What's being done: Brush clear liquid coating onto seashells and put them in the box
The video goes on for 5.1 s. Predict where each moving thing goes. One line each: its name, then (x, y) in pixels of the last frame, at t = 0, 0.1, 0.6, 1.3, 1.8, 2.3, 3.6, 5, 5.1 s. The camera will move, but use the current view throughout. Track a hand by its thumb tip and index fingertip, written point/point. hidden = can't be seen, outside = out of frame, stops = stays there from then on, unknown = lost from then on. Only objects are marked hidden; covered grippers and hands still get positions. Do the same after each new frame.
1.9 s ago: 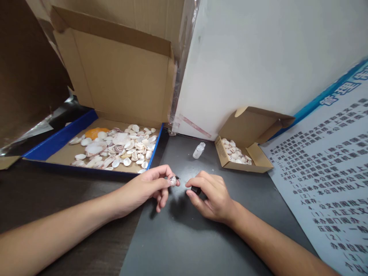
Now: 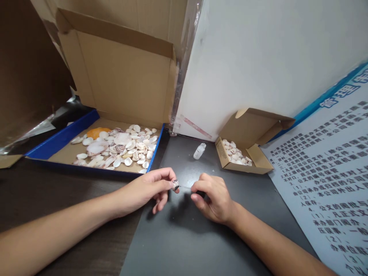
left hand: (177, 184)/(172, 188) (177, 185)/(173, 188) (176, 184)/(173, 187) (176, 180)/(171, 183) (177, 180)/(177, 179) (177, 183)/(176, 180) (174, 186)/(175, 179) (175, 185)/(172, 176) (175, 184)/(172, 176)

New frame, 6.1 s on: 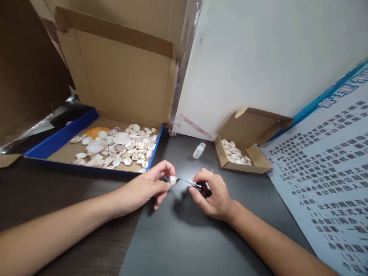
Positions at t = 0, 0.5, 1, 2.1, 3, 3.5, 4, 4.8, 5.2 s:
small speckled seashell: (173, 180) (173, 180) (173, 180) (173, 181) (173, 180) (173, 181) (173, 182) (186, 170) (187, 169)
black-capped applicator brush: (193, 184) (194, 186) (194, 185) (193, 186) (192, 187) (194, 185) (195, 185) (203, 179) (199, 181)
left hand: (173, 185)/(172, 178) (173, 185)/(171, 178) (175, 184)/(172, 178) (176, 185)/(173, 178) (175, 184)/(173, 178) (176, 183)/(172, 178) (176, 186)/(172, 180) (191, 171)/(183, 173) (190, 171)/(185, 173)
right hand: (193, 189)/(194, 185) (195, 191)/(194, 188) (193, 189)/(194, 187) (191, 190)/(193, 189) (193, 190)/(192, 190) (192, 190)/(195, 190) (198, 189)/(196, 187) (202, 186)/(204, 182) (198, 190)/(202, 183)

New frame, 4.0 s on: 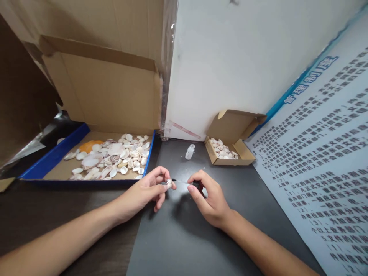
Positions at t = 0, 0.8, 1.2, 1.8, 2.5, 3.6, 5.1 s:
small speckled seashell: (168, 183) (179, 172) (179, 170) (177, 169) (177, 170) (177, 172) (179, 174)
black-capped applicator brush: (187, 183) (194, 177) (191, 179) (191, 177) (185, 182) (183, 182) (183, 186)
left hand: (171, 186)/(167, 182) (183, 172)/(177, 175) (182, 171)/(179, 174) (180, 170)/(176, 173) (180, 173)/(177, 173) (178, 173)/(177, 175) (183, 176)/(179, 177)
right hand: (190, 186)/(189, 185) (194, 183)/(195, 180) (191, 188)/(194, 180) (188, 182)/(193, 181) (184, 190)/(187, 185) (185, 193)/(185, 202) (182, 207)/(185, 205)

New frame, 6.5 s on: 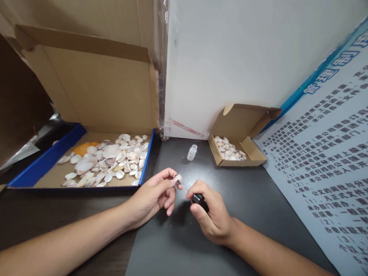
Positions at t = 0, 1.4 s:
small speckled seashell: (178, 179) (184, 192)
black-capped applicator brush: (191, 196) (182, 176)
left hand: (180, 179)/(176, 182) (183, 198)/(184, 194)
right hand: (191, 208)/(186, 200) (183, 192)/(175, 178)

